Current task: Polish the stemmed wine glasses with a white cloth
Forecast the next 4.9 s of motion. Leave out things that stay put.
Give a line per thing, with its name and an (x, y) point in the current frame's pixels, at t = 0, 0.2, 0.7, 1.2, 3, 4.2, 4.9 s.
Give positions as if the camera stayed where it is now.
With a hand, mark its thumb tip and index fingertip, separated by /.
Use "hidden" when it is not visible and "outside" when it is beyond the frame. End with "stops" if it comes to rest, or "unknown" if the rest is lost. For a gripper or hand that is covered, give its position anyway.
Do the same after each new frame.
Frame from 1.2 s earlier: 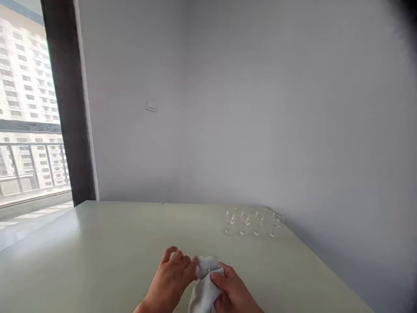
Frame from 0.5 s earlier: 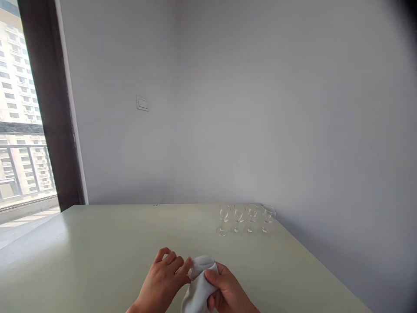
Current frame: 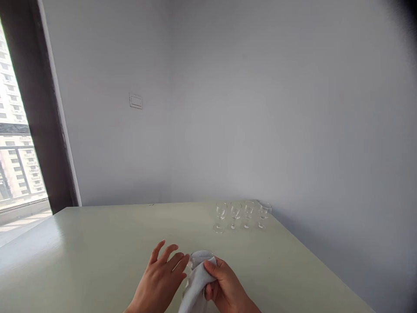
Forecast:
white cloth: (197, 283) (195, 284) (194, 285) (193, 294) hidden (200, 277) (194, 276)
stemmed wine glass: (197, 263) (195, 265) (195, 266) (186, 285) (192, 256) (186, 250) (178, 254)
left hand: (183, 267)/(190, 257) (181, 267)/(190, 261) (179, 268)/(186, 263) (173, 299)/(176, 293) (187, 263)/(192, 282) (186, 259)/(190, 260) (186, 261)/(189, 256)
right hand: (204, 259)/(200, 269) (204, 262)/(198, 272) (202, 262)/(197, 273) outside/(196, 302) unknown

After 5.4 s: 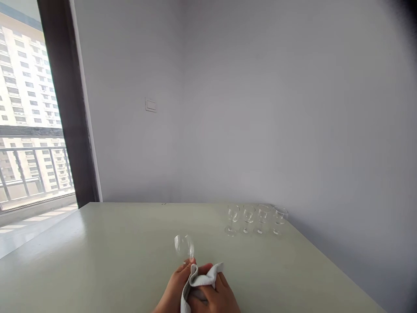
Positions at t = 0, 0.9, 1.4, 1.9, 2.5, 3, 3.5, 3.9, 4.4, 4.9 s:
white cloth: (199, 281) hidden hidden (187, 288) hidden hidden (204, 295) stops
stemmed wine glass: (186, 254) (183, 257) (182, 254) (173, 242) (209, 259) (219, 223) (218, 220) stops
left hand: (198, 257)/(196, 266) (197, 260)/(200, 270) (197, 262)/(196, 272) (186, 251)/(186, 247) (206, 274)/(207, 256) unknown

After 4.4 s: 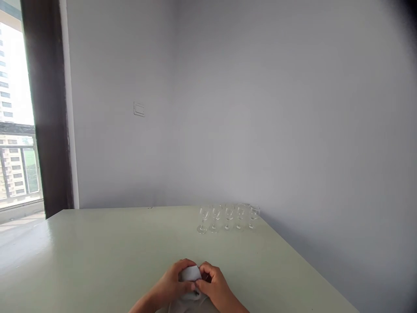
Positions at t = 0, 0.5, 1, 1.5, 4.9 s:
white cloth: (190, 282) (191, 277) (225, 275) (206, 266) hidden
left hand: (195, 283)/(196, 270) (180, 246)/(183, 254) (164, 243)/(163, 243) (164, 244)/(162, 242) unknown
right hand: (195, 285)/(200, 283) (203, 284)/(193, 273) (214, 256)/(209, 251) (187, 298)/(182, 274) (209, 247)/(208, 245)

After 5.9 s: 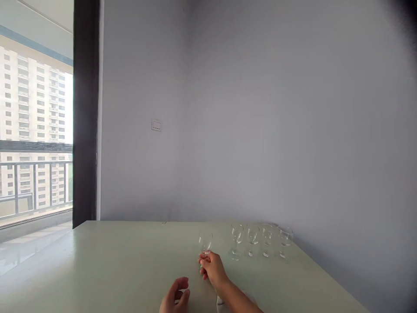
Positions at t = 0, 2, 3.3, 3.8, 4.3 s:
stemmed wine glass: (205, 251) (96, 250) stops
stemmed wine glass: (237, 240) (231, 238) hidden (72, 270) (72, 270)
stemmed wine glass: (252, 240) (252, 240) (252, 240) (252, 239) (216, 261)
left hand: (187, 286)/(187, 281) (123, 265)/(114, 261) unknown
right hand: (199, 259)/(199, 256) (227, 247)/(227, 243) (235, 254)/(236, 249) (245, 244)/(245, 246) (205, 280)/(204, 276)

